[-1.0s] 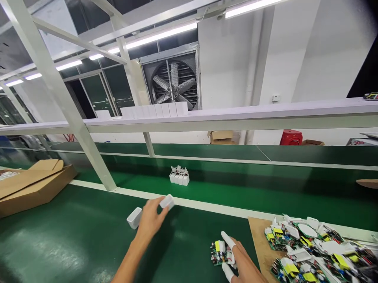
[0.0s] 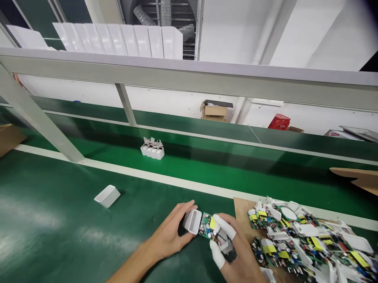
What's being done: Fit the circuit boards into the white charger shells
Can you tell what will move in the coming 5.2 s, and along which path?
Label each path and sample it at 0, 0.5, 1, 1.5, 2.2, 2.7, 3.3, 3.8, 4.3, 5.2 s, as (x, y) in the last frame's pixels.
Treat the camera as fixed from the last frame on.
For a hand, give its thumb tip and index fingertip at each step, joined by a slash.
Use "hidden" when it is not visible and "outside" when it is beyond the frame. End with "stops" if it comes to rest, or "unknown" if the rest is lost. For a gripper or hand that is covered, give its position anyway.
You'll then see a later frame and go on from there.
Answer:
green circuit board with plug cap: (211, 228) (205, 228) (207, 228) (207, 226) (207, 226) (200, 228) hidden hidden hidden hidden
white charger shell: (193, 222) (194, 224) (197, 226) (196, 225) (198, 226) (199, 229) (197, 228) (201, 227) (200, 232) (212, 206)
left hand: (191, 231)/(193, 201) (193, 230)/(197, 204) (194, 232)/(199, 205) (196, 233)/(198, 204) (196, 233)/(199, 205) (195, 230)/(194, 201) (194, 231)/(192, 203) (189, 228)/(191, 204) (200, 239)/(193, 210) (210, 211)/(208, 202)
right hand: (220, 238)/(215, 218) (215, 241)/(213, 218) (217, 242)/(216, 216) (216, 240)/(216, 215) (215, 244)/(215, 217) (209, 241)/(201, 225) (208, 240)/(197, 229) (207, 239)/(198, 223) (211, 226)/(201, 223) (205, 255)/(196, 259)

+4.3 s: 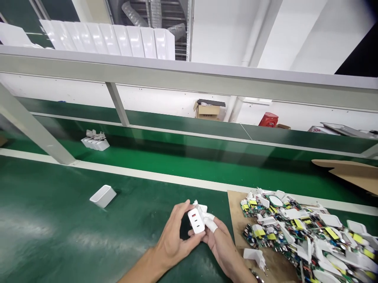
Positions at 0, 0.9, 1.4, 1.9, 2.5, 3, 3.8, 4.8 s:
white charger shell: (196, 221) (208, 199) (211, 196) stops
white charger shell: (103, 197) (103, 197) (143, 203) (187, 209) (181, 213) stops
green circuit board with plug cap: hidden hidden hidden hidden hidden (229, 233) (238, 241) (261, 233)
left hand: (196, 228)/(189, 201) (206, 204)/(204, 195) (129, 190)/(121, 176) (188, 215)/(192, 200) (183, 221)/(185, 201) (201, 240)/(208, 227) (232, 259)/(226, 225) (228, 245)/(220, 220)
right hand: (206, 216)/(197, 214) (202, 241)/(193, 245) (193, 250)/(186, 255) (229, 247)/(216, 235) (239, 226)/(231, 215) (235, 245)/(227, 218) (242, 252)/(236, 224) (261, 231)/(251, 217)

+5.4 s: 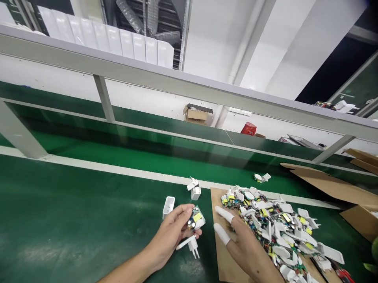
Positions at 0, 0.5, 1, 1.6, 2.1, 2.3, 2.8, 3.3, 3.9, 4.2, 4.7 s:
white charger shell: (168, 207) (170, 205) (172, 208) (174, 209) (175, 211) (175, 211) (176, 211) (176, 211) (177, 214) stops
green circuit board with plug cap: (196, 219) (193, 221) (189, 214) (184, 209) (184, 209) (184, 210) (185, 210) (184, 210) (184, 212) (181, 213) (180, 212)
left hand: (194, 207)/(196, 209) (172, 211)/(174, 196) (172, 222)/(172, 191) (172, 217)/(175, 191) (172, 218)/(177, 192) (171, 219)/(177, 193) (173, 220)/(177, 193) (175, 220)/(177, 193) (175, 222)/(178, 196) (174, 223)/(178, 195) (176, 224)/(171, 190)
right hand: (220, 229)/(214, 212) (200, 232)/(196, 209) (200, 223)/(192, 206) (194, 222)/(190, 203) (194, 222)/(190, 201) (194, 221)/(190, 201) (196, 221)/(191, 201) (194, 221)/(191, 200) (192, 224)/(189, 203) (191, 219)/(189, 204) (186, 222)/(179, 213)

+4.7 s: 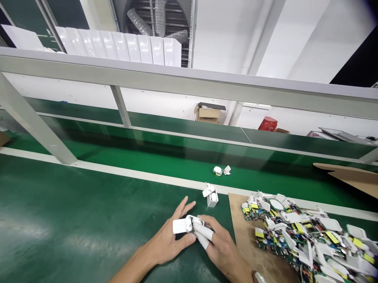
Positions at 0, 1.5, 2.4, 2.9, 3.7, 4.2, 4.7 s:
white charger shell: (197, 224) (198, 225) (199, 235) (199, 232) (217, 225) (201, 231) (202, 228)
circuit board with white pad and plug cap: (219, 171) (219, 171) (219, 171) (219, 171) (170, 161) (166, 198) (158, 206)
left hand: (193, 237)/(187, 197) (190, 229)/(185, 230) (206, 251)/(197, 219) (204, 246)/(197, 216) (173, 161)/(169, 156) (168, 201)/(168, 185) (201, 252)/(192, 200)
right hand: (204, 234)/(195, 224) (207, 239)/(195, 228) (205, 227)/(195, 231) (207, 225)/(200, 223) (220, 218)/(207, 218) (209, 243)/(196, 231) (206, 242)/(198, 231)

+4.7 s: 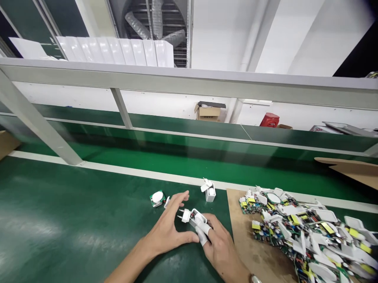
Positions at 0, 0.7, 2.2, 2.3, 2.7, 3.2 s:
white charger shell: (210, 194) (210, 194) (199, 190) (199, 190) (200, 186) (200, 190)
white charger shell: (198, 219) (195, 224) hidden (214, 189) (208, 188) (208, 191)
left hand: (197, 241)/(189, 193) (196, 233)/(190, 204) (212, 181)/(203, 165) (212, 184)/(202, 166) (205, 196)/(199, 169) (163, 189)/(162, 167)
right hand: (203, 232)/(195, 222) (200, 221)/(196, 221) unknown

